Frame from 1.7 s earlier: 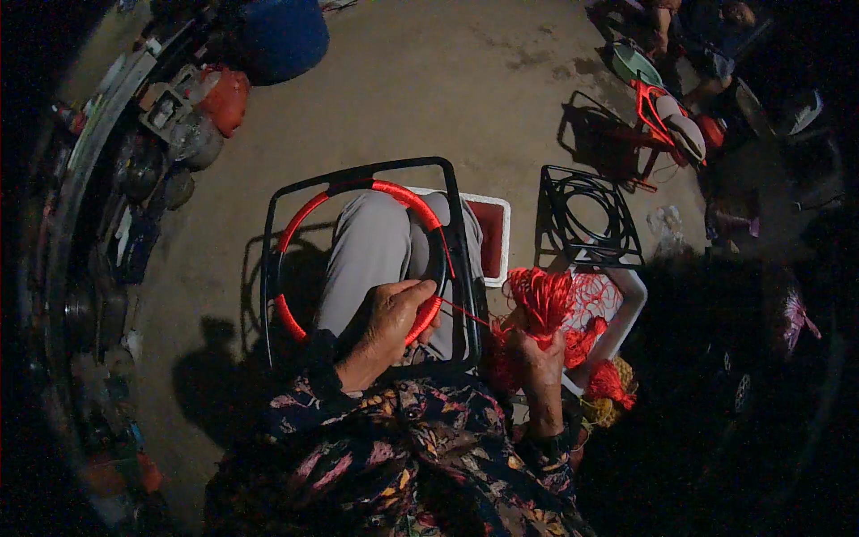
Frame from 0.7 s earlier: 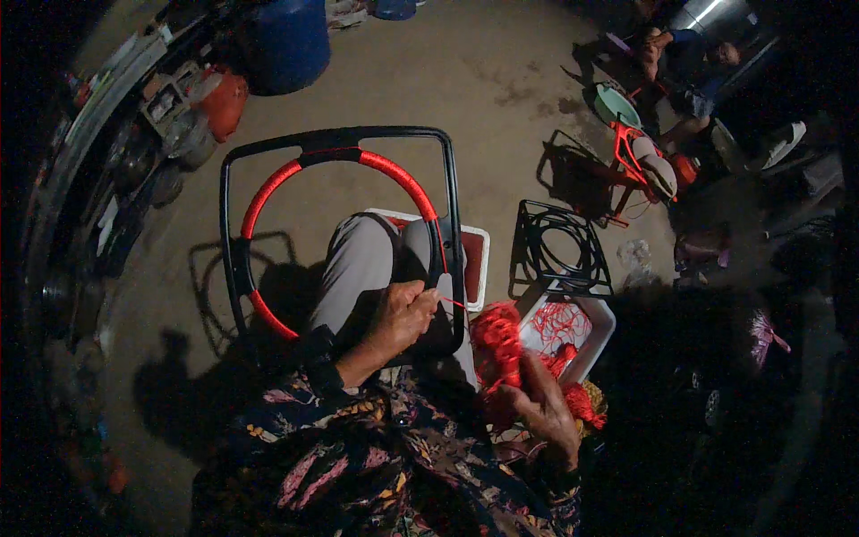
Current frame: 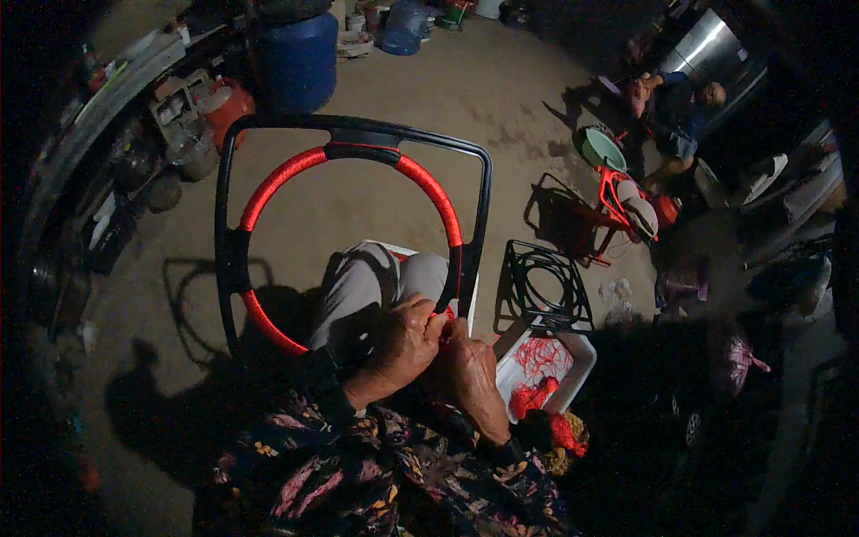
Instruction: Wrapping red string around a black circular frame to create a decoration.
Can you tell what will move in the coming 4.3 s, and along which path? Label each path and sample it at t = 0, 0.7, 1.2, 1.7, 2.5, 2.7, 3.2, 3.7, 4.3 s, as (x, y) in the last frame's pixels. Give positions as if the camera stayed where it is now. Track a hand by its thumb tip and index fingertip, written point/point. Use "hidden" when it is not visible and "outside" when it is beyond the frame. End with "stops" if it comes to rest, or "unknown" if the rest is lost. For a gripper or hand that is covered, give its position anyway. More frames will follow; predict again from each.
black frame with red-wrapped ring: (349, 252) (353, 276) (381, 279) (399, 277) (363, 294) (364, 295) (360, 303) stops
bundle of red string: (444, 336) (417, 307) (409, 315) (403, 299) (462, 224) (685, 297) (582, 373) (524, 354) hidden
left hand: (441, 315)/(431, 319) (437, 336)/(428, 337) (440, 382)/(435, 373) (448, 386)/(444, 376) (436, 357)/(424, 362) (438, 342)/(428, 354) (433, 329)/(427, 351) (435, 341)/(429, 355) (427, 334)/(429, 355)
right hand: (449, 349)/(453, 328) (448, 367)/(446, 350) (419, 318)/(416, 311) (408, 322)/(406, 313) (472, 245)/(460, 247) (656, 317)/(643, 305) (555, 377)/(556, 369) (503, 364)/(507, 348) unknown

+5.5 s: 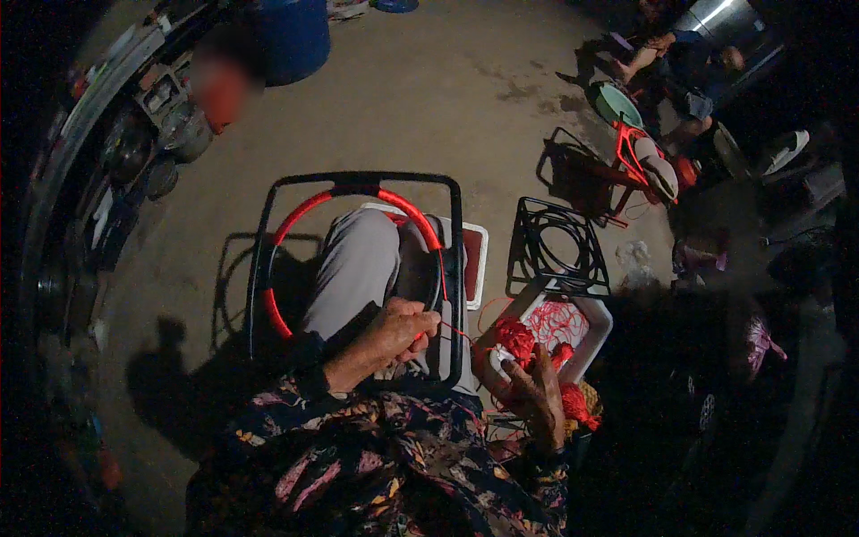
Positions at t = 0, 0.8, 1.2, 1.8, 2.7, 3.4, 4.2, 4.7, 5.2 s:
black frame with red-wrapped ring: (356, 273) (367, 191) (359, 211) (381, 239) (384, 244) (365, 262) (342, 273) (350, 274) (349, 269)
bundle of red string: (511, 352) (460, 305) (449, 301) (431, 295) (374, 256) (487, 179) (542, 326) (508, 334) (443, 310)
left hand: (437, 315)/(427, 336) (460, 282)/(442, 283) (455, 289)/(442, 290) (448, 325)/(441, 327) (448, 344)/(443, 339) (432, 332)/(428, 329) (420, 301)/(415, 312) (425, 304)/(421, 315) (426, 312)/(421, 302)
right hand: (510, 364)/(526, 344) (469, 332)/(471, 301) (468, 319)/(468, 295) (456, 296)/(448, 276) (401, 237)/(403, 220) (479, 222)/(473, 208) (526, 333)/(530, 327) (498, 348)/(501, 327) (448, 333)/(456, 305)

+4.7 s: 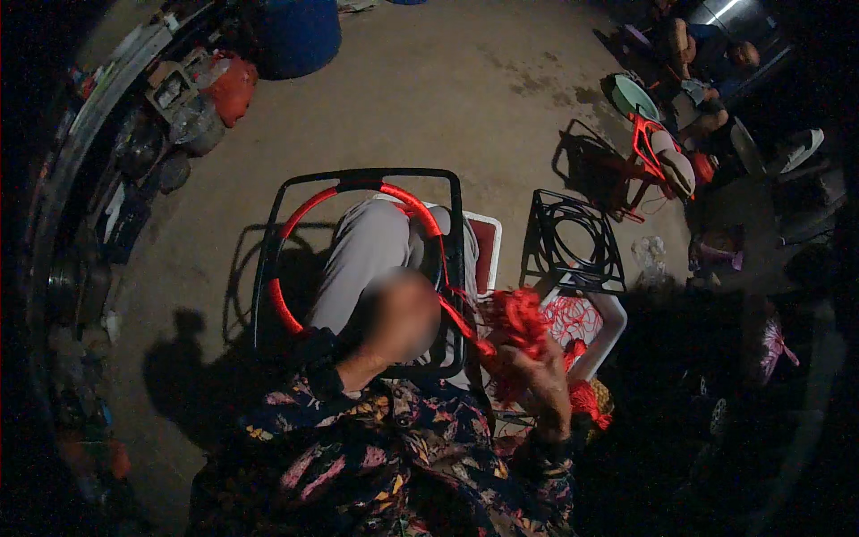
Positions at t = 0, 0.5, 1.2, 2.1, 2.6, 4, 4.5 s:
black frame with red-wrapped ring: (360, 268) (359, 263) (358, 269) (367, 274) (368, 274) (350, 204) (357, 229)
bundle of red string: (519, 332) (453, 306) (585, 368) (525, 344) (538, 346) (450, 286) (429, 277)
left hand: (435, 299)/(431, 311) (436, 307)/(431, 297) (436, 306)/(430, 304) (433, 302)/(432, 321) (445, 323)/(436, 344) (443, 266)/(433, 274) (426, 291)/(425, 296)
right hand: (508, 346)/(513, 324) (458, 329)/(467, 301) (578, 375)/(591, 352) (510, 363)/(503, 352) (521, 363)/(526, 346) (447, 322)/(450, 306) (460, 317)/(452, 303)

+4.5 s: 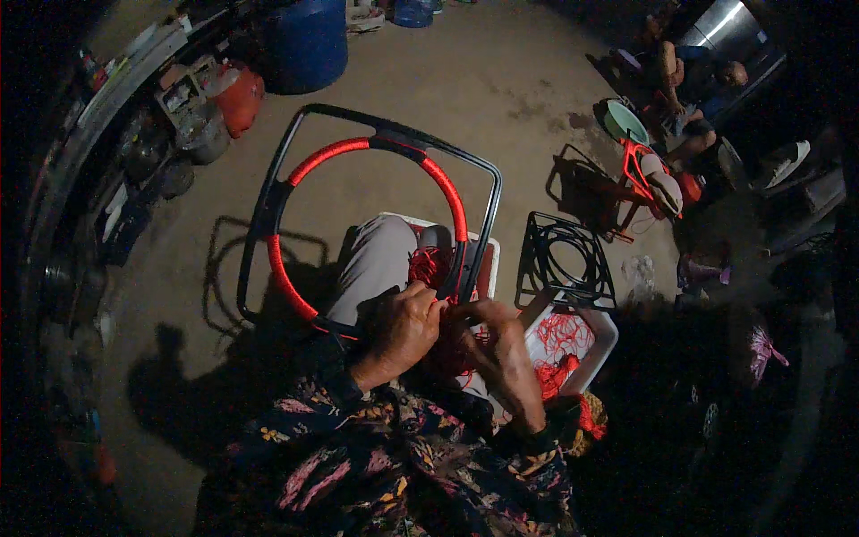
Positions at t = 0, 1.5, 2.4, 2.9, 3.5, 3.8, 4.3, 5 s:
black frame with red-wrapped ring: (366, 242) (377, 262) (362, 278) (365, 279) (377, 281) (376, 282) (378, 279) (368, 287)
bundle of red string: (436, 289) (517, 162) (493, 307) (533, 317) (586, 363) (571, 364) (472, 322) (615, 381)
left hand: (431, 303)/(430, 308) (436, 340)/(429, 337) (437, 310)/(431, 322) (438, 307)/(432, 322) (451, 322)/(448, 322) (448, 329)/(445, 332) (446, 332)/(445, 319) (441, 316)/(437, 324)
right hand: (465, 326)/(458, 313) (523, 200)/(509, 199) (484, 331)/(489, 314) (507, 330)/(509, 325) (565, 394)/(581, 371) (551, 382)/(571, 357) (481, 344)/(486, 317) (609, 390)/(616, 378)

